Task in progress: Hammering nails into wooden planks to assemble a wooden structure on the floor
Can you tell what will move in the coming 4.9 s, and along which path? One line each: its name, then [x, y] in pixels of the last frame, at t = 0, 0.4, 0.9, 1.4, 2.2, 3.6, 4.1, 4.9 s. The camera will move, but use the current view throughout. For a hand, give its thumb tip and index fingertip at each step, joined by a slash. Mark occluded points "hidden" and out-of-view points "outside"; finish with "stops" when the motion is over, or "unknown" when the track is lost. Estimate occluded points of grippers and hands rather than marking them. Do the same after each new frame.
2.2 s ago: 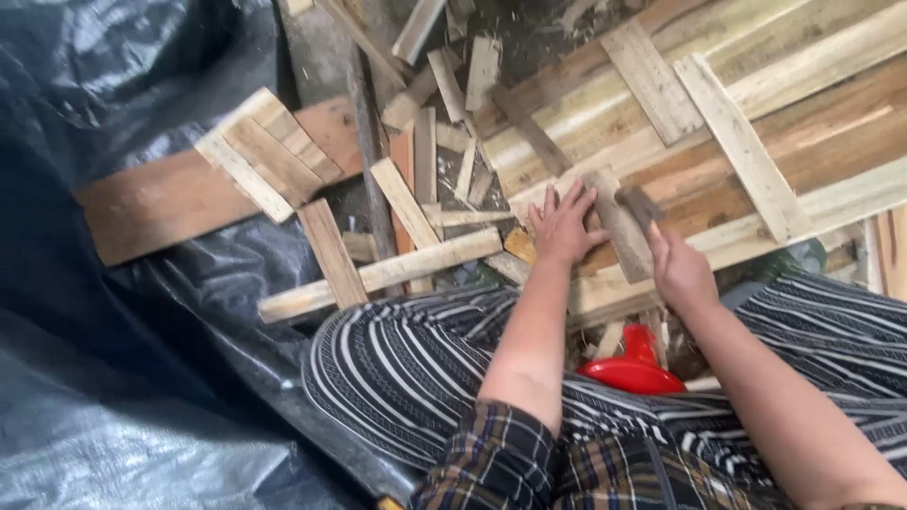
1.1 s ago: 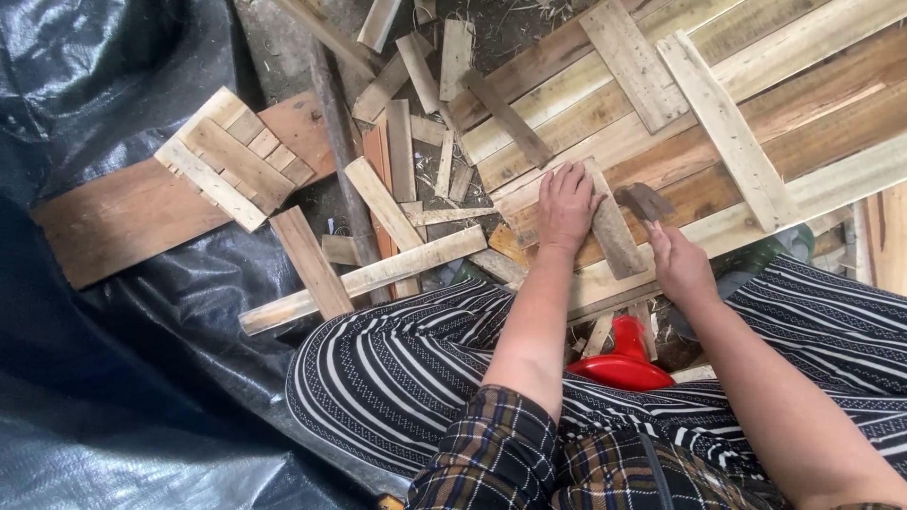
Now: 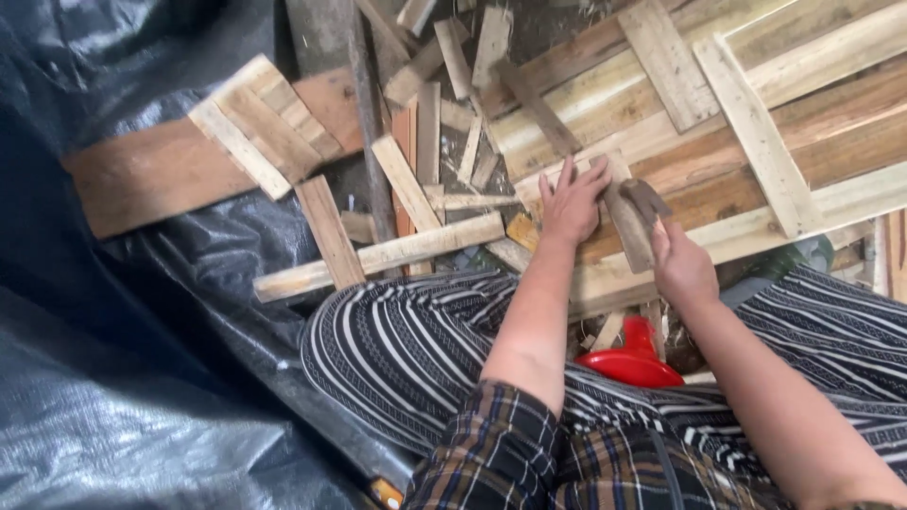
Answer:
claw hammer with black grip: [658, 221] [668, 223] [669, 222] [647, 221] [679, 216] [683, 207] [685, 197] [677, 220]
left hand: [591, 195]/[610, 173] [608, 203]/[611, 177] [617, 194]/[603, 187] [607, 200]/[600, 185] [597, 205]/[606, 176] [577, 201]/[603, 180] [577, 205]/[599, 188] [607, 206]/[598, 175]
right hand: [655, 233]/[660, 240] [667, 238]/[665, 229] [668, 233]/[662, 243] [653, 234]/[640, 229] [673, 235]/[675, 229] [679, 221]/[681, 221] [677, 213]/[681, 217] [660, 230]/[664, 223]

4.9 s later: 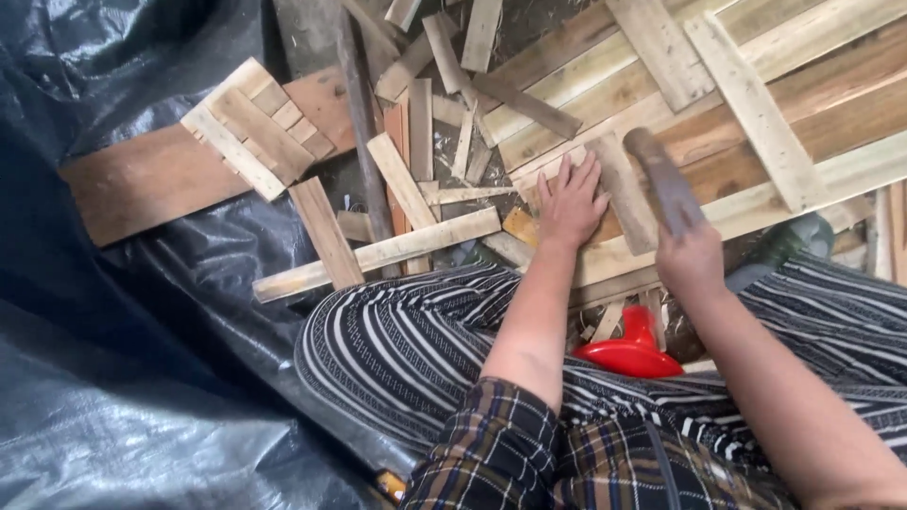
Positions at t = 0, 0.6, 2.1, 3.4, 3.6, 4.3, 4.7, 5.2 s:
claw hammer with black grip: [677, 207] [644, 195] [710, 183] [684, 202] [696, 206] [698, 213] [729, 203] [696, 212]
left hand: [607, 195]/[598, 163] [613, 207]/[595, 165] [586, 195]/[586, 193] [653, 224]/[621, 157] [656, 228]/[624, 156] [655, 224]/[618, 158] [656, 238]/[609, 160] [656, 239]/[609, 160]
right hand: [660, 217]/[663, 210] [638, 200]/[652, 219] [715, 162]/[694, 185] [682, 187]/[671, 210] [689, 218]/[683, 224] [687, 224]/[690, 233] [719, 198]/[707, 217] [681, 222]/[689, 233]

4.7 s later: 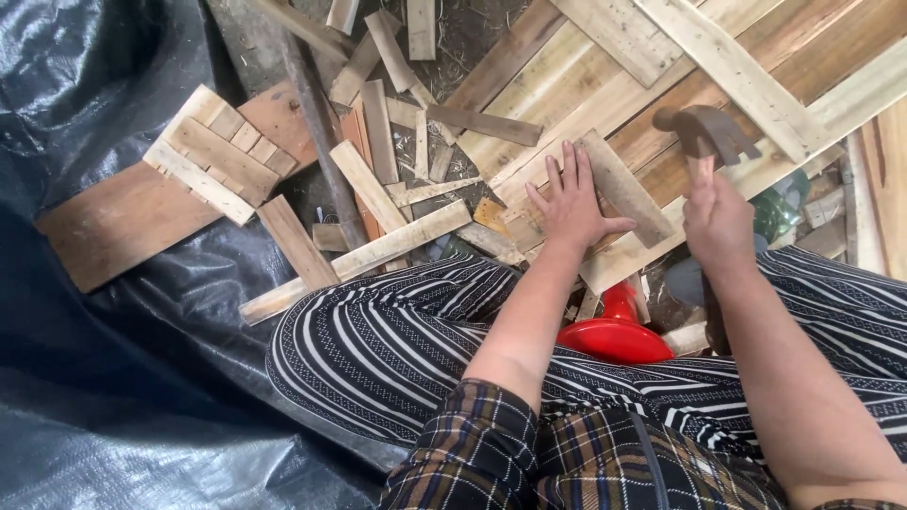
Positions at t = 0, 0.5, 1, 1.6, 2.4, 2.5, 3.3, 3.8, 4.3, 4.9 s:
claw hammer with black grip: [704, 181] [672, 193] [680, 193] [687, 169] [690, 176] [685, 177] [689, 177] [684, 173] [690, 153] [623, 67]
left hand: [637, 223]/[581, 149] [637, 224]/[582, 149] [638, 225]/[582, 149] [639, 226]/[580, 150] [623, 196]/[571, 135] [593, 171]/[554, 134] [581, 164]/[567, 143] [583, 183]/[576, 143] [624, 209]/[577, 141] [631, 209]/[573, 140]
right hand: [694, 177]/[684, 197] [659, 206]/[668, 215] [667, 207]/[673, 217] [675, 198]/[685, 172] [686, 188]/[694, 201] [682, 189]/[689, 201] [691, 183]/[682, 203] [690, 148]/[672, 133] [649, 148]/[646, 142] [591, 73]/[599, 75]

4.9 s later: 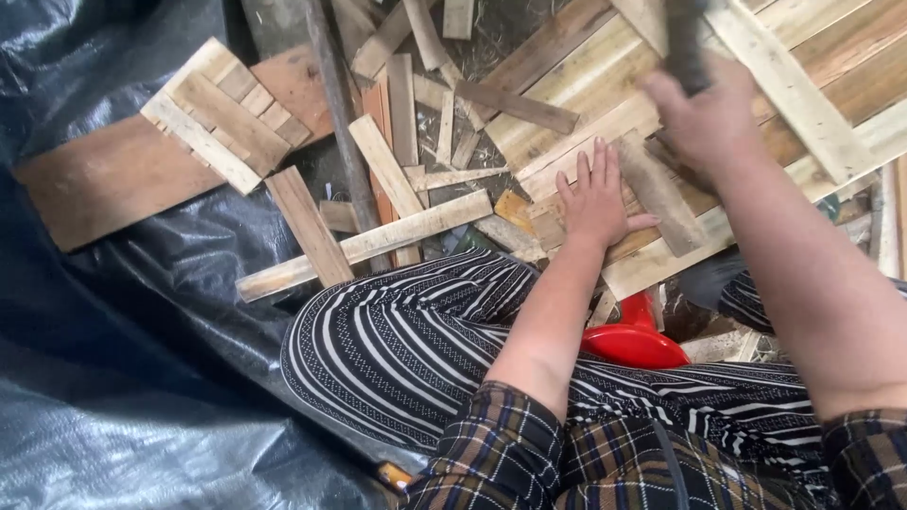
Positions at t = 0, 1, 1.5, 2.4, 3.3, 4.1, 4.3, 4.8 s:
claw hammer with black grip: [686, 78] [645, 80] [636, 85] [609, 92] [608, 136] [697, 118] [626, 100] [645, 96]
right hand: [650, 81]/[658, 84] [609, 51]/[618, 57] [595, 83]/[603, 83] [577, 81]/[595, 88] [557, 135]/[575, 139] [684, 19]/[690, 52] [606, 112]/[607, 98] [608, 61]/[616, 74]

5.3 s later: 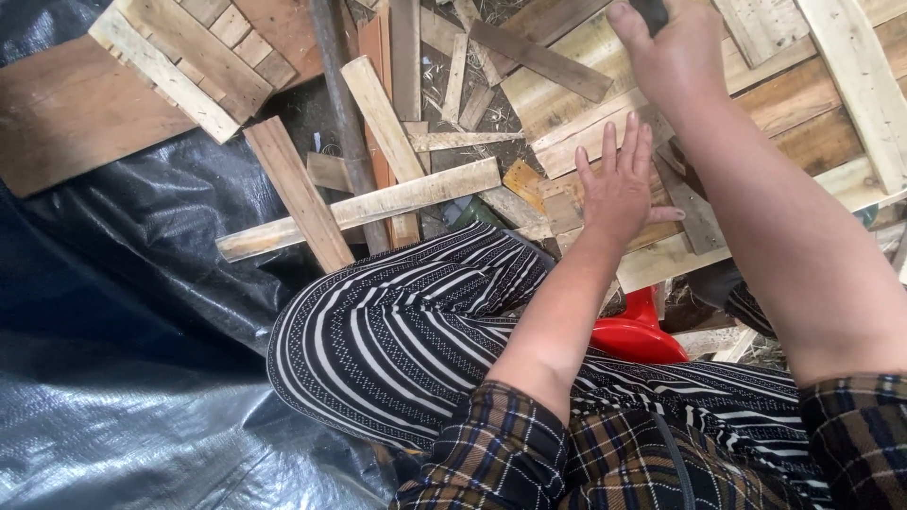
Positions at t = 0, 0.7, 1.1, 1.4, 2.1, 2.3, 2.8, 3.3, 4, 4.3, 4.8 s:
claw hammer with black grip: [675, 78] [690, 130] [668, 170] [669, 169] [621, 103] [612, 86] [672, 68] outside [813, 283] [774, 193] [763, 244]
right hand: [618, 13]/[627, 12] [654, 157]/[651, 133] [634, 203]/[656, 184] [638, 192]/[649, 183] [553, 122]/[581, 108] [548, 108]/[576, 90] [611, 67]/[635, 56] outside [809, 258]/[805, 213] [753, 231]/[769, 196] [767, 226]/[760, 183]

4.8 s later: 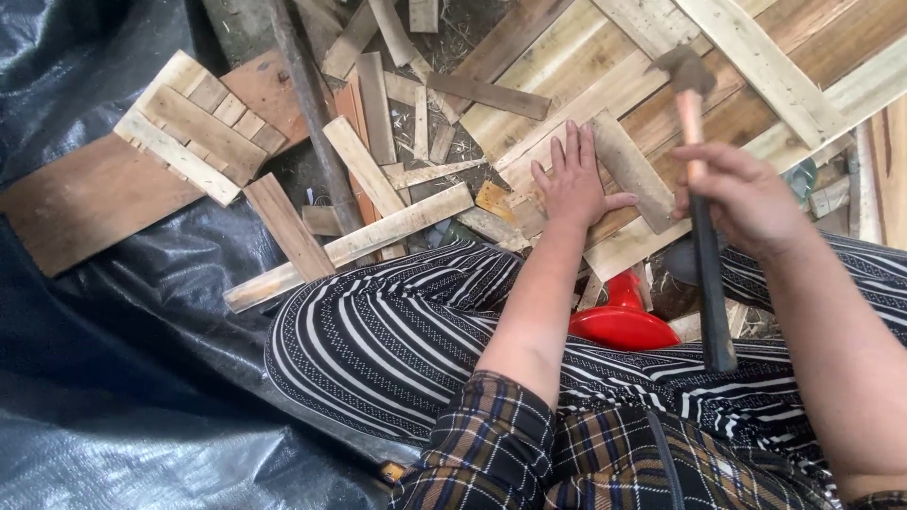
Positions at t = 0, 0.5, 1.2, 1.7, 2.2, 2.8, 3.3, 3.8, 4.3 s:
claw hammer with black grip: [697, 198] [750, 96] [635, 94] [583, 79] [569, 64] [580, 70] [613, 48] hidden hidden
right hand: [696, 181]/[682, 146] [745, 93]/[760, 73] [579, 108]/[587, 78] [530, 96]/[539, 67] [500, 71]/[514, 38] [525, 83]/[545, 66] outside unknown

